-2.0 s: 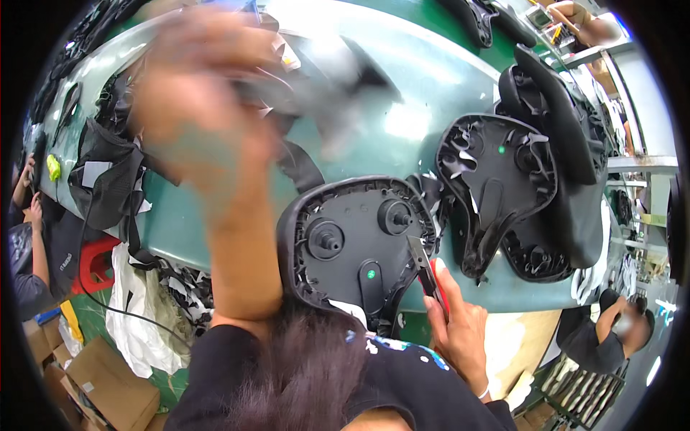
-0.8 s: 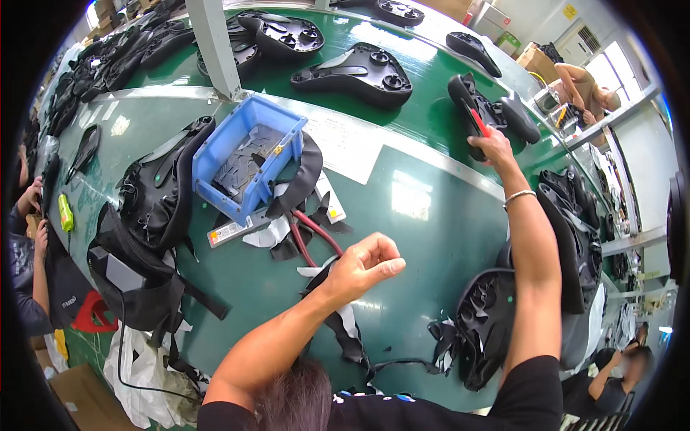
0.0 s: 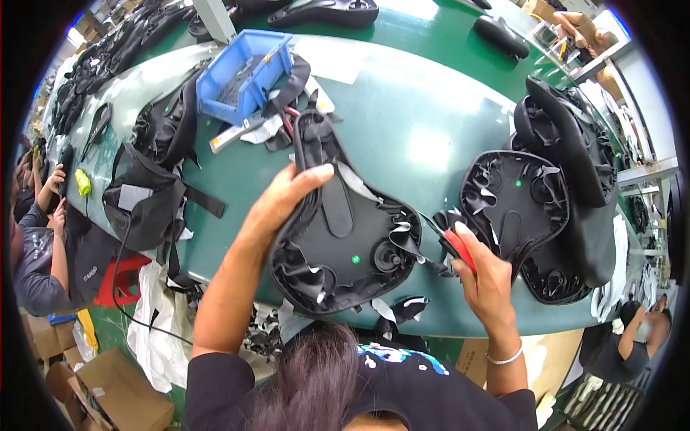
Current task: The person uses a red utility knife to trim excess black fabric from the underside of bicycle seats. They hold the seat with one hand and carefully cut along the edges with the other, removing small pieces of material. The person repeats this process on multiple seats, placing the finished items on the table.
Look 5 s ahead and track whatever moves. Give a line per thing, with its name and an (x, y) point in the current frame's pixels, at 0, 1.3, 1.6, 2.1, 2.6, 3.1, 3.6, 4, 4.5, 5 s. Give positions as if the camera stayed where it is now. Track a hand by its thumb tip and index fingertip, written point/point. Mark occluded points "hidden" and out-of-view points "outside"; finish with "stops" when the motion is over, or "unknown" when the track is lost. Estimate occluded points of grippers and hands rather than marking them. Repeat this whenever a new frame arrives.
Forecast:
red utility knife: (455, 246) (412, 232) (422, 243) (431, 244) (418, 259) (423, 249) (433, 210) (449, 255) (462, 229) (426, 315)
black bicycle seat: (340, 232) (329, 266) (347, 257) (340, 250) (341, 250) (345, 250) (354, 224) (380, 271) (363, 236) (375, 246)
short steel knife blade: (429, 222) (375, 173) (402, 226) (403, 214) (403, 235) (407, 229) (420, 235) (430, 239) (423, 208) (417, 180)
black fabric strip: hidden hidden (368, 205) (381, 210) (370, 198) (382, 195) (372, 168) (170, 204) (276, 213) (276, 213)
left hand: (329, 168)/(331, 167) (390, 242)/(386, 220) (385, 215)/(378, 226) (383, 210)/(363, 203) (358, 155)/(369, 163) (391, 206)/(381, 190) (336, 156)/(336, 164) (222, 144)/(238, 148) (329, 254)/(324, 221) (403, 312)/(346, 249)
right hand: (455, 258)/(461, 225) (414, 257)/(428, 207) (442, 265)/(428, 230) (439, 263)/(438, 229) (431, 284)/(429, 248) (442, 273)/(433, 236) (455, 227)/(439, 195) (468, 277)/(446, 242) (463, 243)/(449, 211) (418, 319)/(430, 289)

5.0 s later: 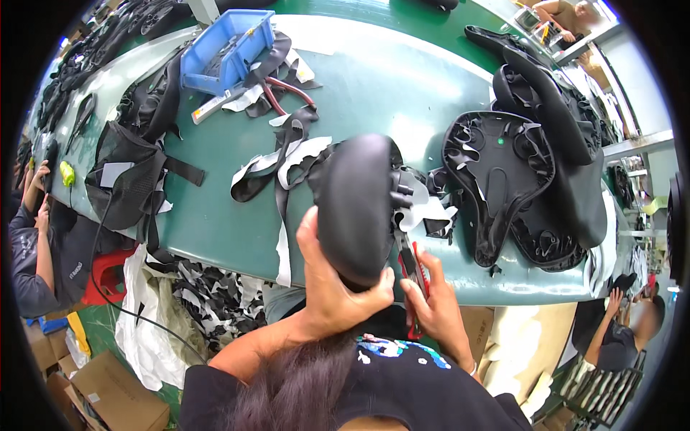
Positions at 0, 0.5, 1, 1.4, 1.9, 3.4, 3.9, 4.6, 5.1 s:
red utility knife: (414, 282) (389, 158) (391, 80) (416, 171) (410, 204) outside (464, 126) (363, 204) (332, 180)
black bicycle seat: (356, 210) (321, 196) (358, 172) (363, 186) (346, 190) outside stops
black bicycle seat: (439, 4) (439, 4) (439, 4) (439, 4) (439, 4) outside (420, 68) stops
short steel knife blade: (395, 134) (381, 90) (360, 19) (391, 137) (389, 172) outside (451, 60) hidden hidden
left hand: (389, 272)/(324, 202) (296, 221)/(286, 192) (380, 219)/(365, 191) (364, 118)/(359, 133) (347, 222)/(337, 205) (377, 144)/(366, 147) (395, 235)/(380, 228) (331, 128)/(368, 179) (273, 114)/(330, 148)
right hand: (406, 287)/(416, 255) (364, 193)/(369, 150) (364, 102)/(372, 80) (428, 199)/(422, 153) (414, 224)/(413, 176) outside (453, 92)/(446, 100) (361, 186)/(339, 194) (335, 188)/(324, 215)

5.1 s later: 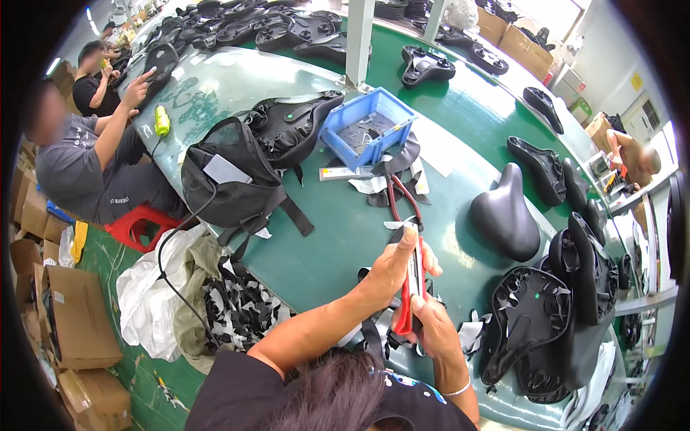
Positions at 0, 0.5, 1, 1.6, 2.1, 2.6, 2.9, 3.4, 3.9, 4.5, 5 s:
red utility knife: (411, 282) (379, 244) (361, 251) (361, 251) (361, 251) (361, 251) (361, 251) (361, 251) (361, 251) (374, 231) (363, 240)
clear plastic blade case: (345, 172) (345, 172) (354, 183) (357, 218) (363, 226) (352, 216) (349, 194) (338, 185) stops
long steel knife blade: hidden hidden hidden hidden hidden (380, 213) (419, 193) (370, 203) (395, 227) (444, 241) (410, 289)
black knife blade slider: hidden hidden hidden hidden hidden hidden (446, 211) (411, 250) (415, 264) (446, 289) (424, 336)
left hand: (407, 228)/(428, 266) (346, 190)/(377, 219) (352, 192)/(346, 173) (348, 227)/(348, 203) (355, 238)/(350, 212) (367, 222)/(347, 210) (355, 194)/(333, 193) (380, 207)/(388, 212) (409, 241)/(411, 241) (378, 244)/(363, 230) (371, 209)/(367, 211)
right hand: (418, 295)/(397, 308) (412, 270)/(402, 280) (402, 133)/(400, 123) (380, 213)/(384, 216) (397, 220)/(399, 228) (399, 210)/(408, 217) (447, 193)/(441, 207) (403, 246)/(399, 234) (413, 263)/(409, 261) (456, 271)/(444, 275) (431, 309)/(423, 318)

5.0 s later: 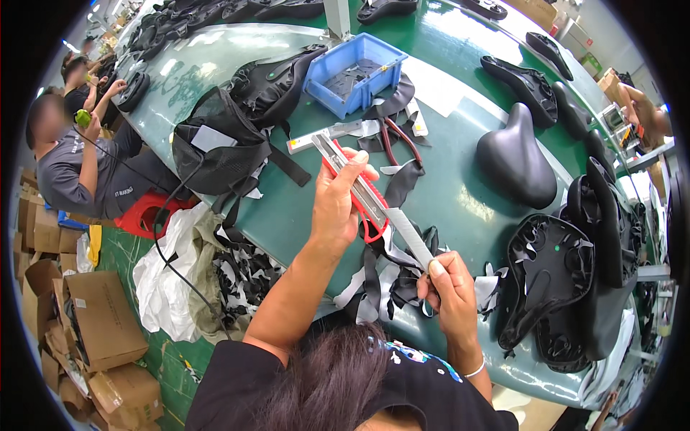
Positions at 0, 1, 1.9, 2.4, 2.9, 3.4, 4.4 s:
red utility knife: (353, 187) (473, 201) (508, 232) (480, 254) (446, 304) (483, 222) (453, 271)
black bicycle seat: (525, 89) (525, 89) (486, 104) (403, 225) (394, 238) (383, 255) (393, 258)
long steel knife blade: (411, 239) (479, 140) (536, 214) (455, 237) (445, 275) (491, 167) (451, 242)
left hand: (357, 152)/(354, 155) (473, 154)/(489, 173) (447, 56)/(461, 71) (413, 179)/(410, 176) (387, 192)/(381, 195) (344, 227)/(326, 205) (414, 190)/(396, 223)
right hand: (436, 262)/(429, 272) (480, 218)/(471, 188) (500, 232)/(507, 225) (485, 272)/(480, 245) (443, 322)/(455, 291) (466, 230)/(473, 205) (445, 309)/(466, 273)

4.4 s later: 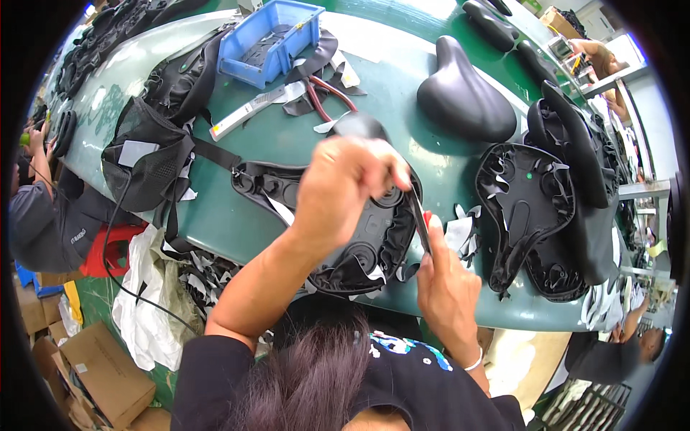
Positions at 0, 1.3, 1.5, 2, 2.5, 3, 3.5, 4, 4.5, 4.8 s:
red utility knife: (423, 224) (447, 162) (441, 164) (441, 228) (434, 195) (454, 233) (505, 234) (496, 28) (503, 5) (383, 238)
black bicycle seat: (345, 226) (349, 216) (354, 209) (355, 200) (366, 241) (387, 245) (381, 246) outside stops
black bicycle seat: (489, 26) (489, 26) (489, 26) (489, 26) (489, 26) (489, 26) (489, 26) (472, 11) outside (401, 135)
long steel knife blade: (413, 194) (430, 105) (427, 105) (420, 200) (409, 189) (436, 214) (500, 188) (505, 9) outside (487, 21)
black fabric strip: hidden hidden hidden (396, 163) (338, 174) (403, 171) (352, 178) hidden hidden hidden
left hand: (353, 140)/(341, 185) (349, 163)/(333, 150) (402, 184)/(402, 164) (385, 143)/(381, 139) (253, 129)/(280, 140) (414, 122)/(405, 148) (374, 191)/(349, 172) (429, 171)/(411, 166) (411, 121)/(401, 125) (338, 78)/(361, 89)
right hand: (424, 268)/(437, 225) (429, 188)/(439, 151) (427, 193)/(441, 153) (455, 252)/(449, 212) (468, 216)/(438, 188) (474, 264)/(462, 228) (492, 252)/(516, 221) (480, 14)/(485, 17) outside (430, 228)/(406, 208)

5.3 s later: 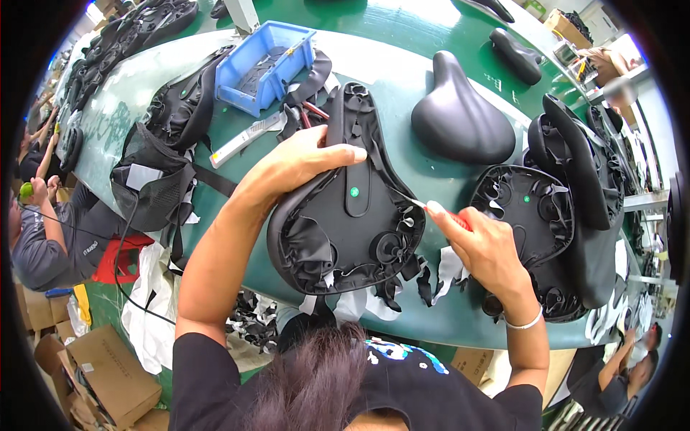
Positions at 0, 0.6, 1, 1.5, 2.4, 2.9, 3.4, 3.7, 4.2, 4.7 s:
red utility knife: (451, 219) (454, 234) (481, 217) (422, 234) (407, 243) (423, 206) (416, 276) (438, 203) (427, 257) (427, 278)
black bicycle seat: (347, 210) (340, 235) (332, 239) (328, 243) (341, 268) (337, 246) (336, 242) (350, 230) (345, 269) (353, 267)
long steel knife blade: (411, 200) (446, 184) (470, 156) (397, 214) (410, 164) (417, 131) (404, 254) (412, 193) (409, 240) (420, 258)
black fabric strip: hidden hidden hidden hidden hidden (386, 236) (356, 210) (333, 197) (259, 213) (342, 191)
left hand: (360, 155)/(358, 154) (317, 194)/(311, 178) (336, 211)/(310, 183) (349, 195)/(339, 183) (336, 214)/(324, 207) (380, 224)/(387, 207) (336, 163)/(347, 175) (272, 170)/(305, 176) (166, 166)/(184, 182) (299, 77)/(313, 83)
right hand: (454, 239)/(434, 207) (429, 260)/(455, 220) (460, 250)/(475, 204) (437, 259)/(424, 220) (405, 258)/(422, 212) (403, 235)/(412, 190) (431, 295)/(423, 256) (456, 223)/(435, 194) (453, 283)/(433, 248) (439, 314)/(438, 275)

